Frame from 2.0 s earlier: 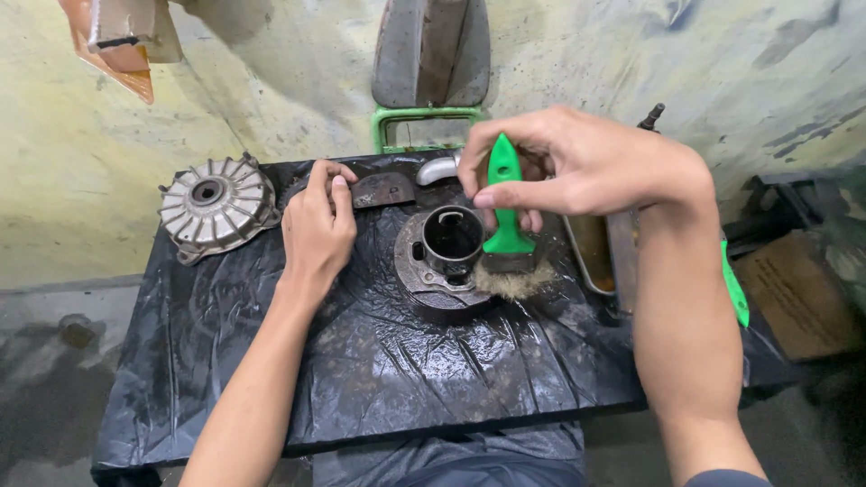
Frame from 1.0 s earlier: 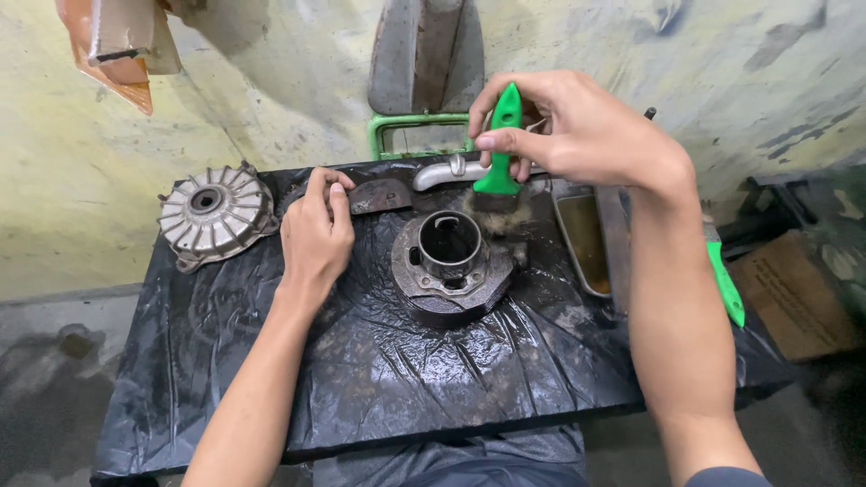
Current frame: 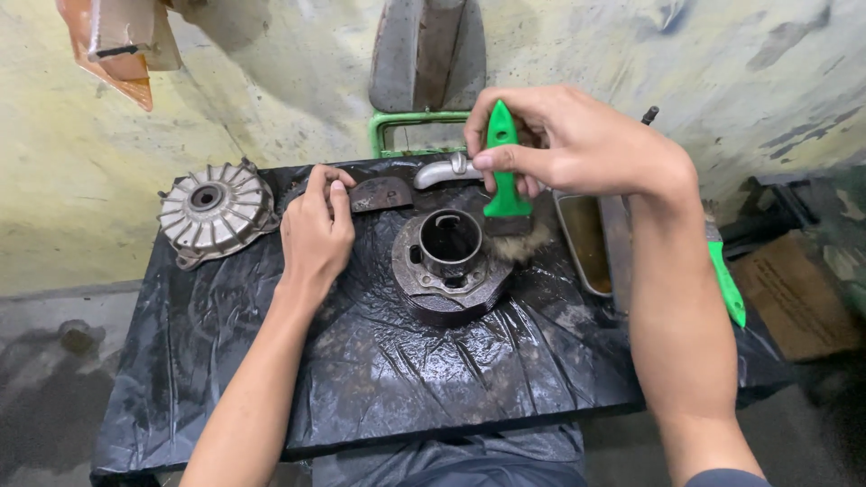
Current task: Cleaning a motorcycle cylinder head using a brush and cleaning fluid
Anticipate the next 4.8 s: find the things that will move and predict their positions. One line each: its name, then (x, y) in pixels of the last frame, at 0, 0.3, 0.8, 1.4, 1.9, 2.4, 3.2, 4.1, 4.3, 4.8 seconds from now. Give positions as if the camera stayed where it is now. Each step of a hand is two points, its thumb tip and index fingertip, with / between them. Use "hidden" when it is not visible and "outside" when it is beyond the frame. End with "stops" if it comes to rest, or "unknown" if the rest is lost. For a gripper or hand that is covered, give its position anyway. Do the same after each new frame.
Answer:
green-handled paintbrush: (506, 188) (480, 165) (512, 201) (513, 198) (513, 209) (529, 184) (516, 200) (501, 174) (498, 169) (516, 185)
left hand: (336, 185)/(347, 185) (335, 185)/(347, 184) (337, 185)/(348, 185) (338, 186)/(349, 185) (338, 186)/(349, 185) (340, 186)/(350, 187) (343, 185)/(356, 188) (361, 208)/(374, 216) (359, 189)/(373, 194) (366, 187)/(378, 194)
right hand: (472, 163)/(478, 158) (459, 145)/(465, 144) (476, 175)/(486, 178) (486, 176)/(483, 177) (489, 169)/(491, 153) (521, 169)/(534, 137) (525, 211)/(510, 194) (500, 178)/(516, 169) (493, 173)/(510, 169) (508, 190)/(524, 190)

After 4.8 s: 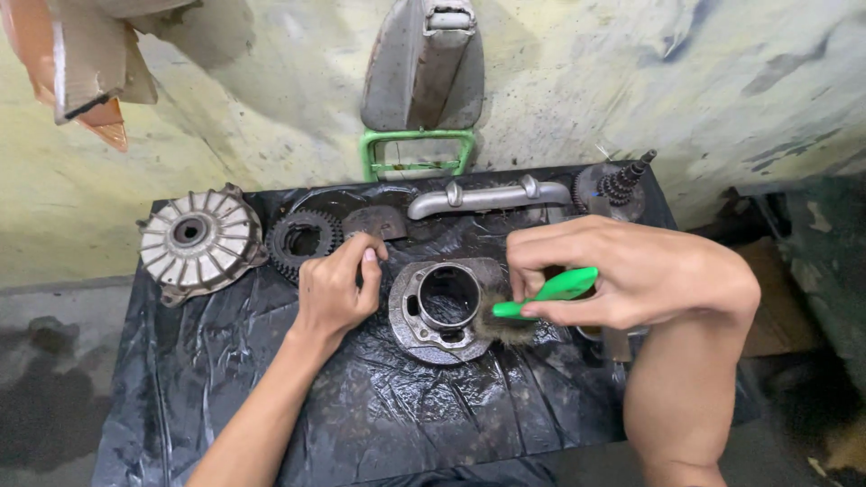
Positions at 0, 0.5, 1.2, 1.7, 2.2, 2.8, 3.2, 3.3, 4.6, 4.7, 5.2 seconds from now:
green-handled paintbrush: (528, 303) (534, 284) (538, 285) (537, 290) (535, 303) (492, 351) (519, 307) (529, 277) (520, 292) (503, 323) (518, 262)
right hand: (521, 313)/(535, 304) (533, 284)/(543, 279) (535, 289)/(547, 279) (535, 299)/(547, 285) (525, 305)/(561, 295) (489, 359)/(505, 347) (510, 316)/(520, 297) (519, 288)/(530, 269) (507, 297)/(508, 283) (492, 331)/(482, 318) (508, 259)/(508, 246)

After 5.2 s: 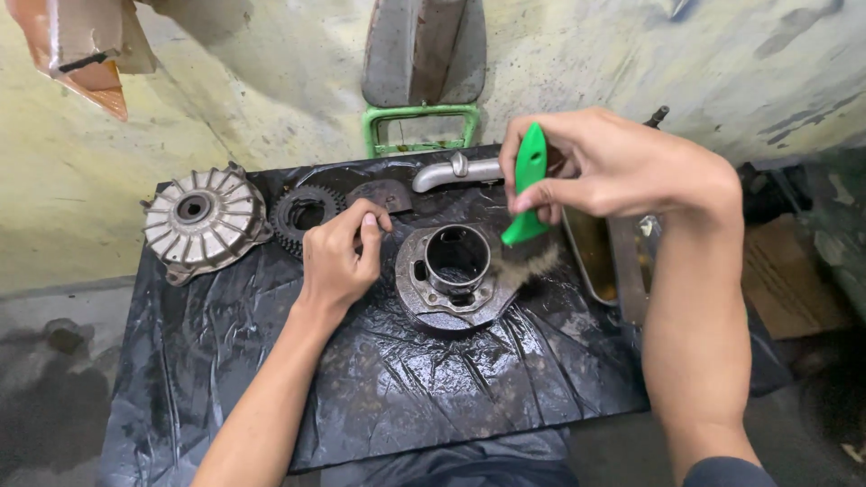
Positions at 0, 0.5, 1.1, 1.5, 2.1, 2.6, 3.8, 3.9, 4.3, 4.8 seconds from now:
green-handled paintbrush: (526, 207) (513, 161) (408, 209) (402, 234) (415, 220) (438, 274) (506, 281) (529, 252) (486, 310) (501, 319)
left hand: (369, 217)/(384, 229) (369, 217)/(384, 229) (348, 208)/(367, 219) (339, 203)/(358, 214) (346, 204)/(364, 218) (350, 207)/(369, 219) stops
right hand: (515, 204)/(514, 190) (503, 155)/(508, 139) (397, 198)/(402, 193) (400, 234)/(399, 221) (404, 212)/(408, 203) (419, 254)/(429, 252) (488, 273)/(496, 276) (512, 243)/(511, 247) (469, 315)/(472, 305) (494, 331)/(494, 327)

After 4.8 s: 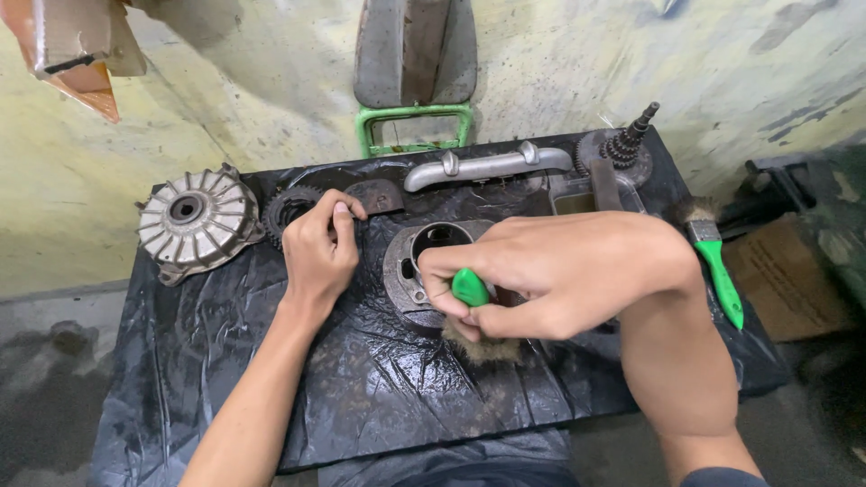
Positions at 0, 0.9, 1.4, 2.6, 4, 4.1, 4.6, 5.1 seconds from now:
green-handled paintbrush: (476, 311) (451, 304) (521, 228) (521, 225) (416, 208) (411, 221) (402, 240) (424, 278)
right hand: (469, 323)/(469, 320) (432, 301)/(438, 297) (501, 218)/(511, 218) (516, 208)/(502, 202) (427, 205)/(422, 208) (428, 236)/(423, 228) (423, 255)/(414, 249) (447, 287)/(446, 274)

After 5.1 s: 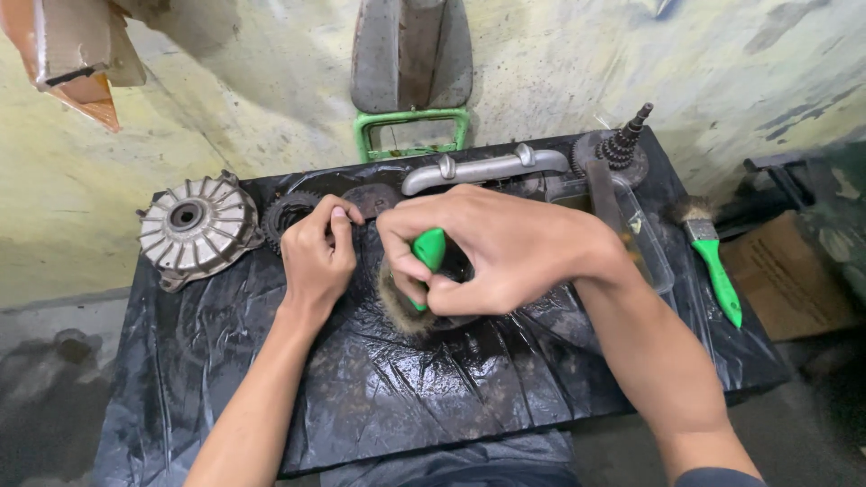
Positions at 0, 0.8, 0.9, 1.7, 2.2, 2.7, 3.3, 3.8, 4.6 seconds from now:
green-handled paintbrush: (417, 280) (407, 264) (420, 277) (523, 240) (505, 260) (512, 242) (505, 245) (515, 227) (509, 229)
right hand: (439, 289)/(438, 276) (424, 275)/(429, 267) (436, 290)/(444, 275) (539, 231)/(545, 224) (505, 252)/(506, 252) (500, 236)/(490, 231) (488, 232)/(477, 227) (499, 209)/(496, 203) (489, 212)/(485, 211)

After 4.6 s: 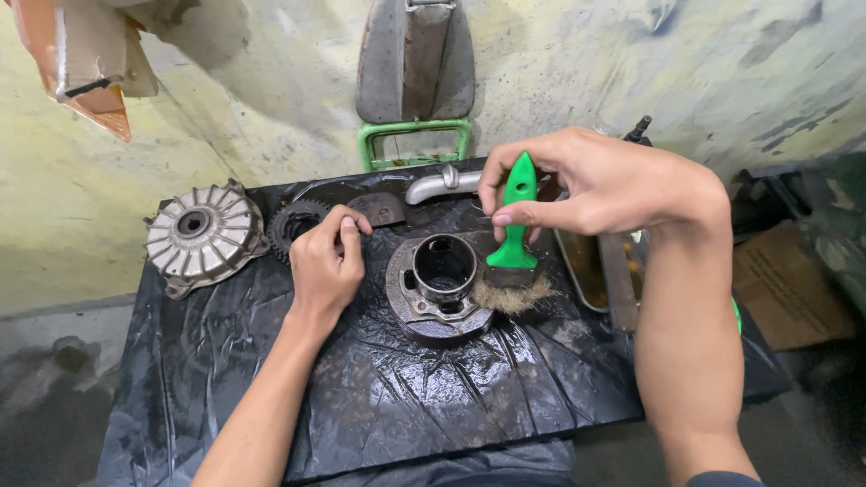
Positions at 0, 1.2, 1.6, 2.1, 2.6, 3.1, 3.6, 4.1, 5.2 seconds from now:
green-handled paintbrush: (514, 237) (498, 191) (423, 215) (414, 244) (405, 252) (467, 290) (520, 227) (515, 231) (493, 174)
right hand: (495, 221)/(491, 219) (497, 173)/(486, 163) (427, 215)/(425, 210) (426, 239)/(426, 229) (413, 252)/(409, 242) (485, 285)/(478, 262) (511, 211)/(501, 211) (502, 210)/(491, 207) (475, 131)/(484, 135)

